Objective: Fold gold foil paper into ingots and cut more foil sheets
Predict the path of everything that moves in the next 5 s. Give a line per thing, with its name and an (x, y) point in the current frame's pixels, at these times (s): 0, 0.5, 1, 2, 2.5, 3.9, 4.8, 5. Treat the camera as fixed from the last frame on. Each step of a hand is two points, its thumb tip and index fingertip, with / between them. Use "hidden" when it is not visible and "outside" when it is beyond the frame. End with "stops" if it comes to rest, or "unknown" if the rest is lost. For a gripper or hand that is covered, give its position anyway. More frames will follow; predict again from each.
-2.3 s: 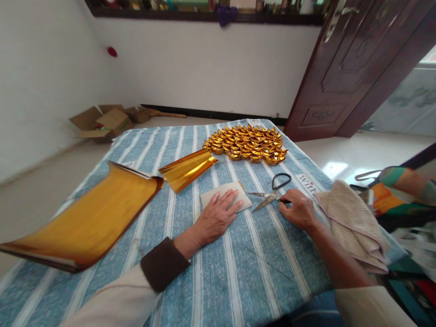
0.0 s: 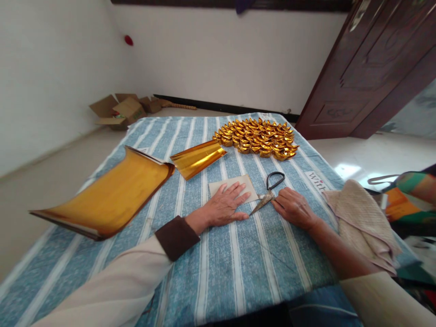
black-handled scissors: (268, 197) (274, 202) (269, 201) (271, 205) (270, 206) (258, 205) (256, 211) (255, 212)
left hand: (248, 217)/(250, 195) (248, 219)/(250, 196) (249, 219)/(250, 195) (239, 204)/(247, 192) (236, 203)/(243, 194) unknown
right hand: (273, 200)/(278, 208) (279, 206)/(284, 215) (274, 205)/(279, 212) (275, 208)/(280, 217) (275, 209)/(280, 217) (263, 208)/(268, 218) (261, 215)/(266, 225) (260, 216)/(266, 225)

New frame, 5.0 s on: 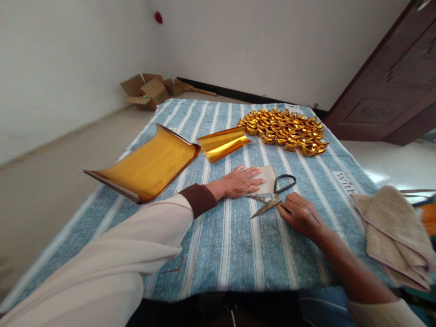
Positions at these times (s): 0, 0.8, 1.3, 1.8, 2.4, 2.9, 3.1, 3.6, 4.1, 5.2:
black-handled scissors: (275, 201) (295, 199) (307, 205) (300, 200) (277, 195) (269, 197) (268, 197) (266, 196) (265, 197) (320, 191)
right hand: (280, 205)/(285, 215) (299, 204)/(303, 213) (313, 211)/(316, 219) (305, 205)/(309, 215) (279, 200)/(284, 209) (273, 202)/(277, 210) (271, 201)/(275, 210) (270, 201)/(273, 210) (270, 202)/(273, 210) (317, 194)/(319, 202)

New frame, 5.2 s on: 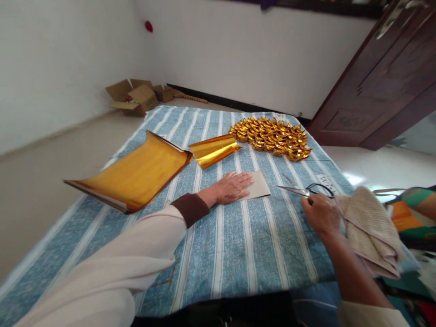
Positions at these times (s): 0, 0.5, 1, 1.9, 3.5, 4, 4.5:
small white-backed gold foil sheets: (249, 186) (249, 186) (245, 182) (241, 184) (190, 135) (191, 138) (192, 142)
larger white-backed gold foil sheet: (215, 151) (215, 151) (215, 151) (215, 151) (207, 154) (230, 185) (233, 193)
left hand: (249, 193)/(254, 182) (246, 204)/(250, 185) (240, 188)/(242, 188) (235, 174)/(235, 175) (190, 129)/(189, 129) unknown
right hand: (304, 197)/(306, 205) (290, 194)/(294, 190) (260, 191)/(256, 185) (261, 177)/(263, 173) (219, 166)/(216, 169) (250, 192)/(245, 189) (254, 200)/(247, 199)

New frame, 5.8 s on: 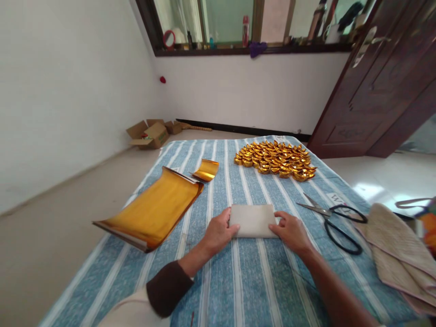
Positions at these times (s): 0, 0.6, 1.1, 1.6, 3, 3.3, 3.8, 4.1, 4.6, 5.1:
left hand: (237, 227)/(239, 212) (235, 225)/(238, 220) (248, 232)/(249, 228) (250, 232)/(250, 224) (248, 232)/(249, 219) (249, 232)/(250, 219) (251, 232)/(250, 219) (248, 233)/(251, 218) (235, 234)/(247, 220) (230, 233)/(246, 219)
right hand: (271, 225)/(271, 219) (272, 225)/(270, 222) (272, 225)/(270, 224) (272, 225)/(269, 224) (272, 222)/(270, 221) (273, 224)/(273, 228) (257, 228)/(257, 229) (263, 231)/(263, 225) (279, 234)/(276, 226) (298, 230)/(294, 226)

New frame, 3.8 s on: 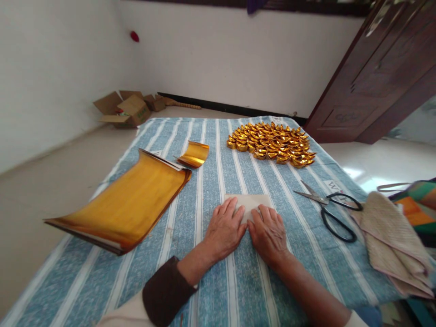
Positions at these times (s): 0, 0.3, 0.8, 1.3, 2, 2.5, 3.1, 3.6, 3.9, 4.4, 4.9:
black-handled scissors: (324, 202) (324, 202) (324, 202) (324, 202) (322, 201) (301, 203) (298, 210) (289, 204) stops
larger white-backed gold foil sheet: (249, 212) (249, 213) (250, 213) (249, 213) (251, 208) (250, 196) stops
left hand: (245, 223)/(244, 209) (241, 225)/(244, 209) (227, 226)/(240, 210) (222, 225)/(239, 210) (246, 226)/(253, 213) (246, 211)/(252, 201) (246, 212)/(252, 201) (250, 210)/(256, 201) (255, 208)/(260, 199) (257, 202)/(260, 193) (256, 206)/(261, 192)
right hand: (251, 219)/(251, 220) (257, 222)/(257, 215) (274, 224)/(270, 216) (294, 221)/(289, 215) (320, 209)/(324, 211) (310, 216)/(313, 219) (307, 223)/(310, 224) (301, 215)/(301, 216) (300, 209)/(300, 211) (295, 209)/(297, 212) (295, 209)/(298, 214)

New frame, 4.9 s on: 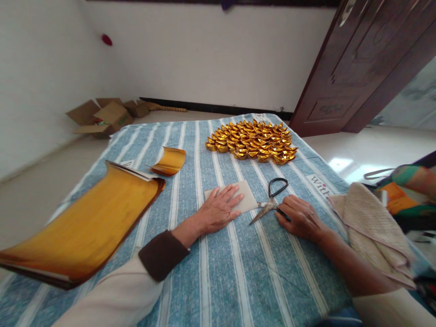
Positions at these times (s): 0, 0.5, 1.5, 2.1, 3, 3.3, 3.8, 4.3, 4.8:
black-handled scissors: (271, 205) (271, 206) (267, 210) (263, 213) (264, 217) (258, 216) (257, 218) (256, 221) (253, 223)
right hand: (277, 212)/(281, 216) (276, 211)/(283, 219) (272, 214)/(278, 223) (270, 216)/(275, 226) (272, 221)/(279, 230) (266, 219)/(272, 229) (265, 222)/(272, 232) (263, 224)/(271, 234) (260, 226)/(268, 236)

